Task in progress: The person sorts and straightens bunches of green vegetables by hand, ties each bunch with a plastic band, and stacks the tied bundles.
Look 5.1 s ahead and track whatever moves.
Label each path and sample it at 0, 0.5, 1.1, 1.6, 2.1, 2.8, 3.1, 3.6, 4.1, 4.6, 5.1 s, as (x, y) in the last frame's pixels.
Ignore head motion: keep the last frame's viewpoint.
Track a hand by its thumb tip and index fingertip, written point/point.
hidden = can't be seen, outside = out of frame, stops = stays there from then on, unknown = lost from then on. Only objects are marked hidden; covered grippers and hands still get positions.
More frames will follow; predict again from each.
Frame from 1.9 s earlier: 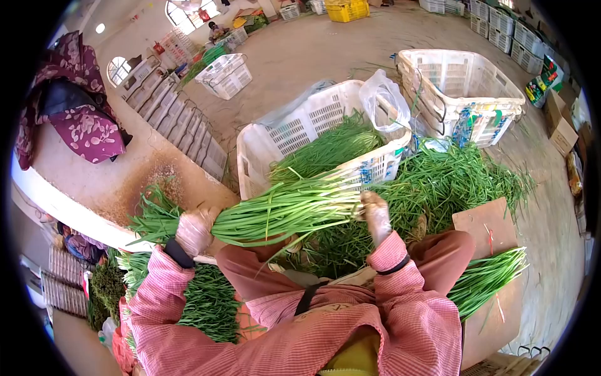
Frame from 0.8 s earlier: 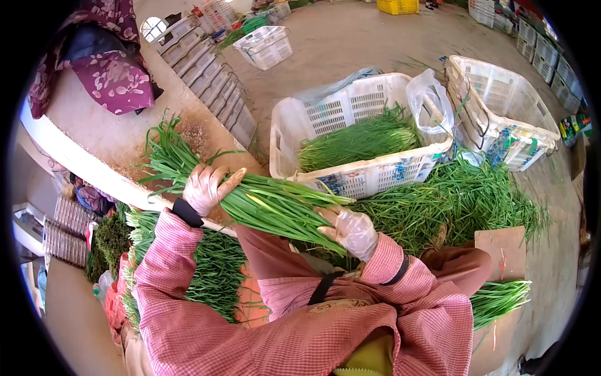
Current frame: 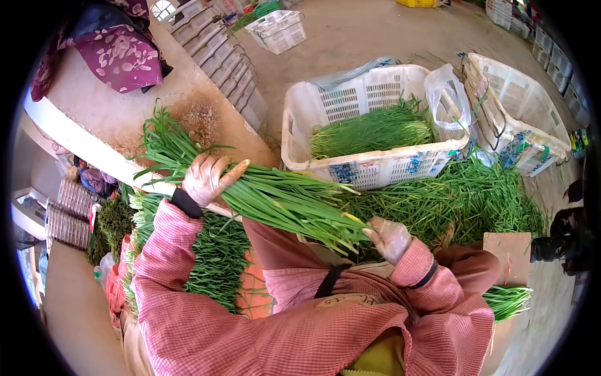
bunch of green garlic chives: (257, 193) (269, 206) (285, 211) (272, 243) (280, 245) (285, 244) (296, 245) (301, 245) (307, 251) (320, 258) (321, 262)
left hand: (234, 197)/(245, 161) (238, 183)/(261, 173) (241, 190)/(252, 164) (245, 288)/(253, 279) (260, 298)/(269, 292) (274, 300)/(282, 288) (287, 295)/(288, 274) (286, 294)/(285, 280) (290, 300)/(285, 283) (295, 299)/(286, 278) (285, 297)/(282, 278)
right hand: (365, 232)/(369, 226) (327, 204)/(322, 183) (347, 211)/(333, 196) (431, 184)/(426, 181) (323, 223)/(324, 221) (396, 197)/(392, 201) (373, 190)/(369, 188) (392, 175)/(384, 177) (364, 202)/(359, 204) (344, 218)/(354, 209) (379, 185)/(378, 182)

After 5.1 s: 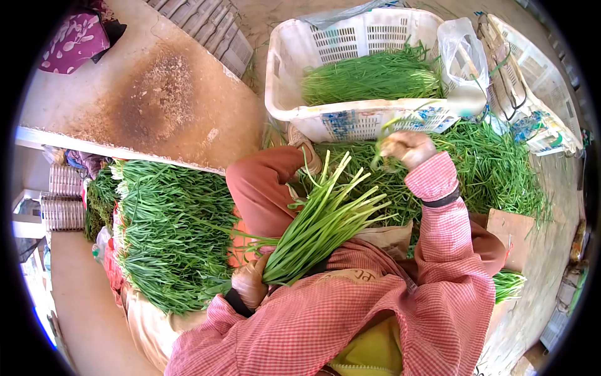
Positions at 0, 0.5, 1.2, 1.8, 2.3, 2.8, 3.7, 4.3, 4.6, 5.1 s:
bunch of green garlic chives: (312, 232) (308, 234) (303, 236) (295, 236) (310, 139) (292, 9) (327, 216) (332, 223) (329, 224) (322, 220)
left hand: (272, 273)/(268, 252) (263, 279)/(265, 254) (261, 276)/(263, 259) (250, 264)/(258, 243) (252, 120)/(264, 104) (235, 1)/outside (267, 254)/(241, 183) (321, 259)/(330, 234) (322, 262)/(329, 236) (318, 254)/(325, 231)
right hand: (386, 148)/(384, 143) (381, 155)/(374, 153) (399, 132)/(393, 134) (351, 213)/(352, 220) (428, 212)/(419, 221) (411, 202)/(422, 183) (331, 172)/(335, 165) (420, 160)/(423, 148) (390, 175)/(394, 177) (346, 222)/(361, 213)

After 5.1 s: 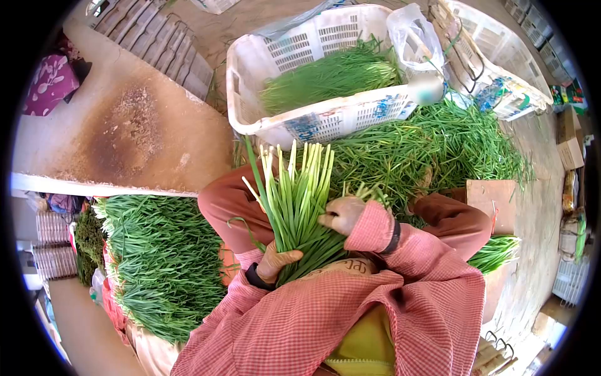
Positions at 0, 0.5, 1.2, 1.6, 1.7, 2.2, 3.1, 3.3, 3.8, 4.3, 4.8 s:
bunch of green garlic chives: (299, 221) (302, 221) (308, 223) (306, 225) (306, 224) (307, 226) (302, 224) (245, 195) (302, 199) (294, 202) (299, 210)
left hand: (301, 254)/(304, 231) (288, 256)/(302, 231) (306, 274)/(309, 244) (304, 273)/(306, 245) (305, 269)/(305, 242) (301, 271)/(304, 239) (286, 260)/(288, 225) (245, 227)/(256, 198) (303, 260)/(322, 222) (307, 253)/(305, 228) (309, 257)/(309, 232)
right hand: (321, 219)/(335, 208) (406, 157)/(424, 149) (354, 199)/(352, 182) (442, 102)/(433, 98) (427, 107)/(430, 101) (341, 159)/(335, 165) (446, 104)/(431, 105) (426, 102)/(421, 103) (340, 164)/(323, 162) (322, 193)/(320, 171) (333, 148)/(327, 144)

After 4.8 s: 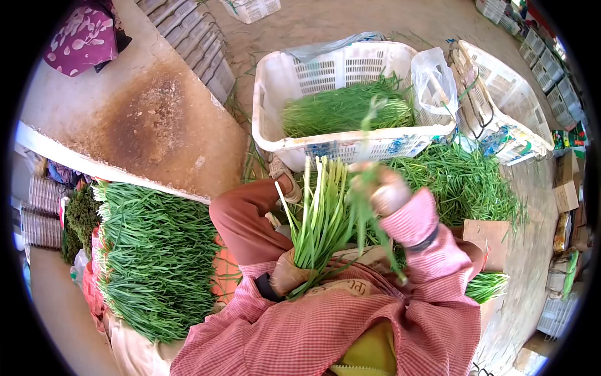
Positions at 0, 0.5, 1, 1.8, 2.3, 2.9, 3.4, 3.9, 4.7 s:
bunch of green garlic chives: (317, 230) (297, 235) (350, 240) (362, 235) (368, 245) (338, 249) (482, 147) (432, 19) (353, 130)
left hand: (322, 274)/(324, 251) (295, 280)/(306, 251) (320, 284)/(339, 259) (329, 249)/(361, 236) (347, 259)/(364, 238) (363, 228)/(361, 234) (271, 201)/(271, 190) (434, 265)/(463, 220) (379, 170)/(390, 163)
right hand: (363, 178)/(355, 173) (483, 142)/(474, 134) (384, 183)/(349, 187) (448, 130)/(408, 126) (414, 225)/(396, 209) (383, 197)/(364, 169) unknown

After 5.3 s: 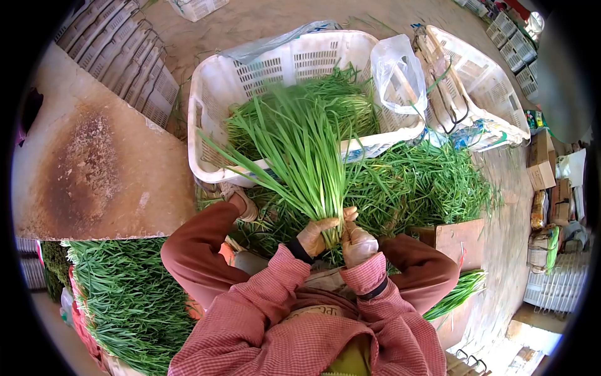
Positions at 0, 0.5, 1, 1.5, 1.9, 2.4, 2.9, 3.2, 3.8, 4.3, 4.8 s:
bunch of green garlic chives: (305, 169) (302, 166) (304, 171) (307, 169) (308, 169) (311, 173) (302, 170) (288, 188) (275, 228) (124, 212) (146, 248)
left hand: (337, 221)/(349, 210) (331, 223)/(335, 218) (334, 223)/(337, 215) (336, 230)/(341, 217) (332, 229)/(338, 216) (331, 224)/(342, 218) (329, 219)/(337, 211) (293, 241)/(304, 229) (170, 256)/(206, 249) (126, 217)/(133, 193) (162, 284)/(164, 235)
right hand: (345, 232)/(345, 226) (350, 181)/(350, 179) (353, 235)/(361, 228) (335, 206)/(340, 200) (331, 207)/(338, 203) (339, 229)/(344, 225) (336, 270)/(343, 272) (379, 258)/(388, 236) (257, 260)/(249, 219) (105, 227)/(102, 163) (144, 177)/(150, 156)

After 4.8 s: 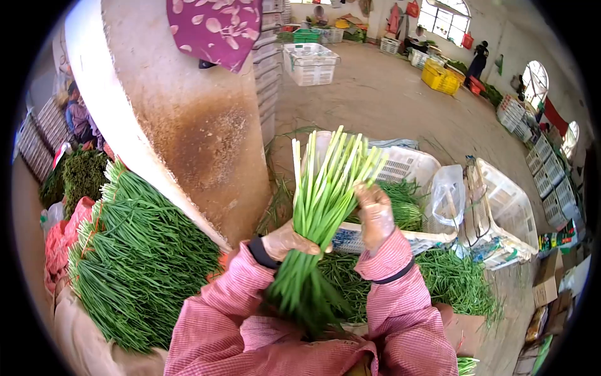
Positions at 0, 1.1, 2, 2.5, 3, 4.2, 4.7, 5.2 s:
bunch of green garlic chives: (315, 226) (313, 303) (354, 294) (380, 271) (395, 264) (456, 364) (437, 356) hidden
white plastic crate of chives: (380, 197) (380, 197) (380, 197) (380, 197) (380, 197) (380, 197) (368, 202) (357, 206)
left hand: (318, 252)/(331, 225) (311, 344)/(324, 312) (368, 281)/(375, 274) (419, 254)/(424, 245) (450, 201)/(457, 206) (371, 191)/(370, 190) (310, 181)/(300, 170) (306, 182)/(303, 171)
right hand: (355, 187)/(361, 180) (424, 247)/(434, 238) (368, 299)/(382, 278) (390, 285)/(415, 260) (403, 296)/(415, 275) (457, 370)/outside (494, 292)/(508, 283) (326, 204)/(333, 179)

